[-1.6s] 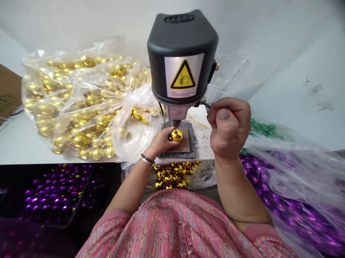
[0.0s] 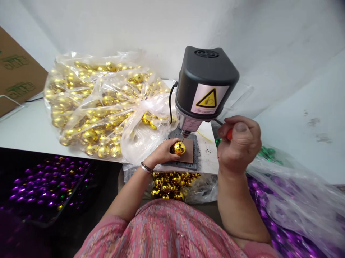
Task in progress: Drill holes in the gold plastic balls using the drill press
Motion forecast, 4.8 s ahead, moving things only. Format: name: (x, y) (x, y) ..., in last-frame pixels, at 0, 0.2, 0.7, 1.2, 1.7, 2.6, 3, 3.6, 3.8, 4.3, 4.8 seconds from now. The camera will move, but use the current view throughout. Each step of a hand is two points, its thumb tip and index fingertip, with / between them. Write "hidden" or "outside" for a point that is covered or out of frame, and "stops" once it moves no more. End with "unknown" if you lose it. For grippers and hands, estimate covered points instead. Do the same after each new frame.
gold plastic ball: (179, 148) (176, 160) hidden hidden hidden hidden hidden hidden hidden hidden hidden
gold plastic ball: hidden hidden (146, 117) (172, 150) (175, 145) (176, 144) (179, 144) (180, 142) (180, 141) (182, 143) (181, 144)
drill press lever with red knob: (224, 126) (223, 126) (223, 127) (223, 129) (227, 122) (230, 117) (229, 118) (229, 119) (231, 120) (232, 121) (226, 122)
left hand: (179, 158)/(183, 143) (169, 150)/(172, 140) (158, 129)/(156, 121) (169, 155)/(170, 141) (178, 150)/(174, 138) (179, 150)/(179, 138) (180, 150)/(182, 138) (183, 146)/(181, 138) (183, 143)/(182, 139) (185, 148)/(182, 138) (184, 151)/(182, 137)
right hand: (238, 123)/(224, 120) (237, 126)/(224, 122) (236, 129)/(224, 125) (236, 129)/(223, 125) (242, 117)/(224, 119) (249, 99)/(232, 108) (250, 103)/(230, 107) (248, 108)/(228, 111) (250, 108)/(230, 112) (248, 105)/(232, 113) (238, 121)/(224, 124)

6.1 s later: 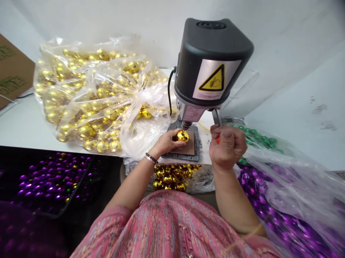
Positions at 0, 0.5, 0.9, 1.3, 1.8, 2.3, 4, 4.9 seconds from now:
gold plastic ball: (182, 137) (181, 146) hidden hidden hidden hidden hidden hidden
gold plastic ball: hidden hidden hidden (147, 117) (168, 138) (176, 137) (179, 134) (179, 134)
drill press lever with red knob: (217, 123) (229, 114) (227, 115) (229, 116) (228, 116) (231, 113) (237, 106) (237, 92)
left hand: (185, 144)/(184, 136) (180, 154)/(184, 139) (150, 123)/(152, 119) (156, 122)/(154, 116) (167, 136)/(168, 128) (180, 143)/(177, 132) (182, 140)/(179, 130) (182, 139)/(179, 130)
right hand: (225, 132)/(216, 133) (253, 104)/(227, 111) (250, 111)/(227, 113) (248, 114)/(226, 115) (245, 115)/(224, 116) (246, 116)/(225, 116) (262, 87)/(235, 101) (277, 27)/(241, 73)

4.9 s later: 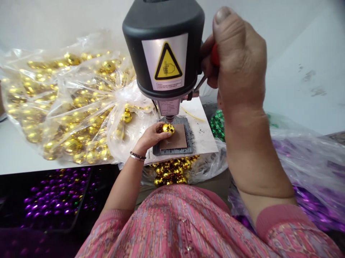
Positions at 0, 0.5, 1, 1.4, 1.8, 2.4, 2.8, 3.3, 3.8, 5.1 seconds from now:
gold plastic ball: (168, 129) (167, 128) (173, 133) (173, 131) (172, 131) (172, 131) (172, 132) (172, 131) (170, 147) hidden
drill press lever with red knob: (205, 75) (205, 70) (204, 70) (205, 87) (205, 92) (200, 106) (197, 106) (200, 105) (200, 95) (201, 95)
left hand: (171, 134)/(168, 125) (171, 131)/(170, 128) (175, 140)/(174, 125) (176, 139)/(173, 124) (174, 138)/(172, 126) (176, 138)/(174, 129) (175, 138)/(174, 129) (175, 139)/(174, 128) (169, 154)/(170, 137) (140, 125)/(145, 124)
right hand: outside/(205, 52) outside/(202, 42) outside/(203, 41) (222, 45)/(212, 77) (219, 76)/(208, 88) (203, 106)/(204, 120) (200, 115)/(195, 109) (206, 108)/(200, 100) (218, 68)/(204, 73) (219, 82)/(202, 84)

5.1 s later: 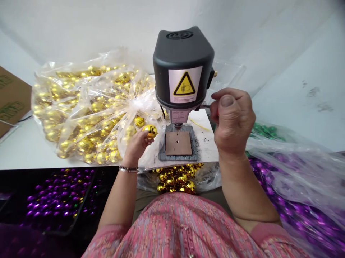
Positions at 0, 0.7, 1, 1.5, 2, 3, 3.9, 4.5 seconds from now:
gold plastic ball: (150, 132) (171, 138) (172, 138) (172, 137) (178, 137) (178, 138) (179, 138) (175, 170)
drill press lever with red knob: (210, 107) (211, 89) (213, 88) (213, 88) (212, 88) (211, 120) (205, 118) (208, 106)
left hand: (150, 129)/(154, 130) (176, 140)/(174, 137) (174, 138)/(174, 138) (175, 136)/(174, 137) (182, 141)/(179, 134) (183, 142)/(181, 137) (183, 143)/(180, 136) (170, 152)/(170, 139)
right hand: (227, 98)/(211, 98) (218, 28)/(213, 63) (225, 20)/(213, 62) (228, 18)/(214, 62) (225, 24)/(213, 63) (205, 122)/(207, 127) (209, 126)/(204, 123) (226, 86)/(214, 91)

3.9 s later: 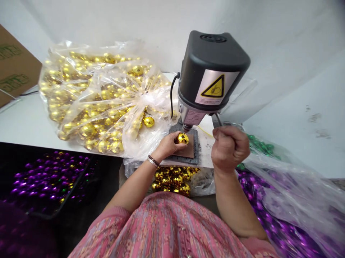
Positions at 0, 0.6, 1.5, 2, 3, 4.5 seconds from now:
gold plastic ball: (182, 139) (175, 169) hidden hidden hidden hidden
gold plastic ball: (149, 122) (149, 122) (168, 136) (176, 139) (182, 139) (183, 139)
drill press lever with red knob: (218, 123) (228, 111) (229, 112) (233, 94) (232, 93) (221, 125)
left hand: (186, 145)/(184, 137) (173, 150)/(174, 138) (166, 132)/(169, 126) (180, 145)/(178, 135) (184, 146)/(184, 133) (184, 146)/(184, 135)
right hand: (222, 131)/(217, 127) (254, 95)/(236, 97) (253, 101)/(235, 103) (253, 45)/(246, 71) (253, 45)/(243, 67) (219, 133)/(223, 125)

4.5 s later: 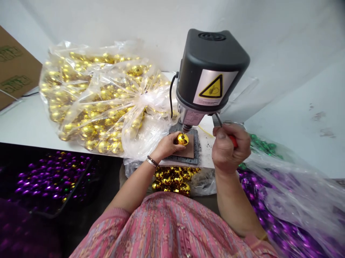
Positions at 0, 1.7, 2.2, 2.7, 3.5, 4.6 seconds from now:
gold plastic ball: hidden hidden (160, 126) (177, 147) (176, 139) (182, 139)
drill press lever with red knob: (221, 126) (228, 112) (230, 113) (231, 114) (236, 112) (231, 116)
right hand: (218, 134)/(223, 126) (243, 112)/(233, 106) unknown

